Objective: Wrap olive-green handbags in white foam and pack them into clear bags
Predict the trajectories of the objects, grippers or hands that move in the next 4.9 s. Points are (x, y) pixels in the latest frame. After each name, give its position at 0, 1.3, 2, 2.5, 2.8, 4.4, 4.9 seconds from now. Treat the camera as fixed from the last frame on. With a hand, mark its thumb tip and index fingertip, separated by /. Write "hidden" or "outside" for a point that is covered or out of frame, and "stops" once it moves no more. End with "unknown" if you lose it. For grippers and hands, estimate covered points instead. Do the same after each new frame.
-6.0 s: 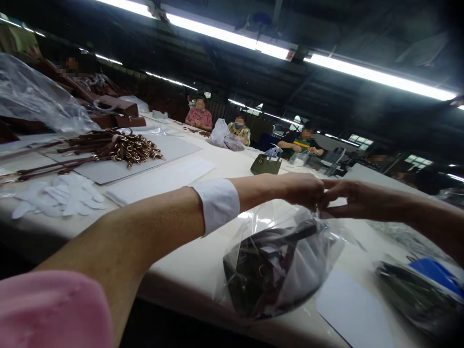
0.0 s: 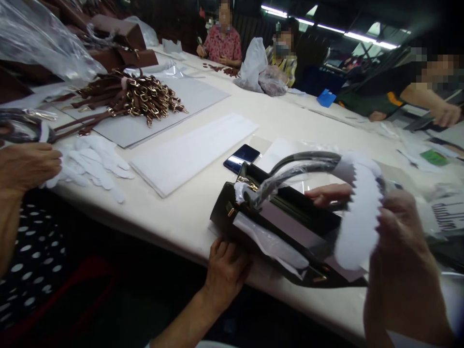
olive-green handbag: (286, 227) (261, 200) (261, 200) (261, 200) (261, 200) (261, 221) (254, 209)
white foam sheet: (272, 169) (292, 133) (312, 91) (351, 117) (329, 171) (310, 210) (305, 336)
left hand: (249, 262)/(252, 256) (227, 104)/(220, 101) (337, 93)/(311, 79) (357, 47)/(346, 38) (290, 216)/(305, 190) (319, 199)/(321, 181) outside
right hand: (381, 212)/(340, 194) (319, 117)/(320, 108) (308, 134)/(302, 133) (356, 130)/(333, 130) (327, 176)/(319, 174) (306, 225)/(319, 213) (303, 217)/(316, 211)

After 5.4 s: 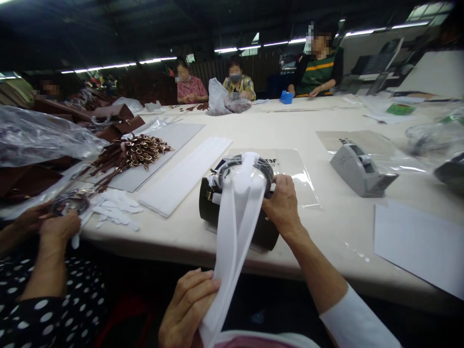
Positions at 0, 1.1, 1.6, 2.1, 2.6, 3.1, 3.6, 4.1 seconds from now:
olive-green handbag: (239, 205) (250, 214) (247, 197) (249, 193) (251, 198) (254, 202) (262, 204) (265, 200)
white foam sheet: (233, 242) (244, 156) (244, 151) (252, 152) (273, 173) (257, 196) (261, 198) (263, 200)
left hand: (208, 310)/(221, 301) (242, 234)/(241, 238) (240, 224)/(242, 225) (257, 131)/(249, 115) (282, 181)/(277, 187) (265, 217)/(271, 213) (272, 219)/(281, 213) (272, 230)/(283, 225)
right hand: (259, 192)/(269, 183) (255, 191)/(256, 190) (270, 246)/(263, 215) (268, 223)/(266, 214) (266, 222)/(264, 213) (270, 221)/(270, 211) (286, 222)/(287, 221) (287, 220)/(290, 219)

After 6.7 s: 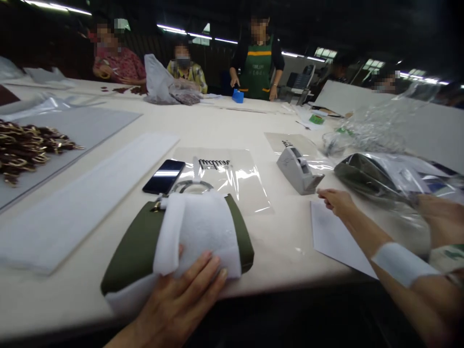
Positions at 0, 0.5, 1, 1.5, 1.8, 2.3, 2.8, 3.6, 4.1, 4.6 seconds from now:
olive-green handbag: (178, 246) (177, 253) (179, 251) (180, 250) (182, 250) (177, 261) (184, 244) (185, 231) (178, 260) (173, 266)
white foam sheet: (197, 235) (193, 237) (196, 235) (199, 234) (201, 233) (188, 238) (195, 220) (182, 224) (173, 248) (169, 253)
piece of clear tape: (318, 191) (225, 282) (228, 279) (239, 279) (239, 279) hidden hidden hidden hidden hidden
left hand: (205, 295)/(227, 278) (200, 298)/(221, 283) (213, 294)/(226, 281) (215, 299)/(233, 282) (215, 298)/(233, 283) (144, 322)/(169, 309) (169, 197)/(174, 193) (166, 210)/(178, 198) (97, 298)/(115, 258) (104, 330)/(104, 314)
right hand: (316, 184)/(316, 190) (235, 285)/(229, 287) (226, 292)/(231, 277) (231, 279)/(249, 280) (235, 282)/(249, 286) (142, 336)/(169, 254) (192, 248)/(189, 221) (188, 257)/(178, 233) (160, 272)/(136, 254) (162, 277)/(128, 264)

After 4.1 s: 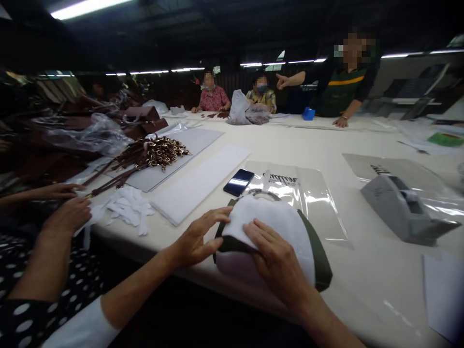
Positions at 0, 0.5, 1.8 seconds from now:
left hand: (225, 243)/(234, 224) (227, 264)/(225, 255) (229, 240)/(234, 229)
right hand: (257, 246)/(243, 227) (258, 249)/(242, 230) (238, 255)/(227, 240)

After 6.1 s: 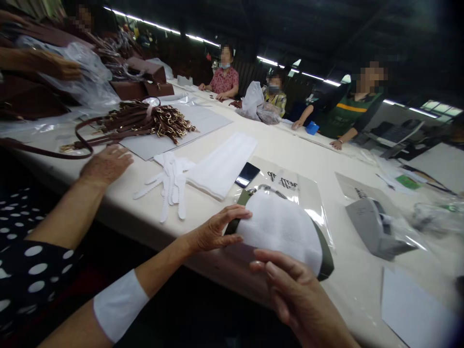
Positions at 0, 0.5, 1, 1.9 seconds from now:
piece of clear tape: (254, 258) (244, 245) (244, 250) hidden
left hand: (241, 241)/(250, 215) (239, 239)/(251, 235) stops
right hand: (269, 265)/(258, 257) (250, 250)/(246, 248) (247, 257)/(244, 249) (240, 270)/(238, 255)

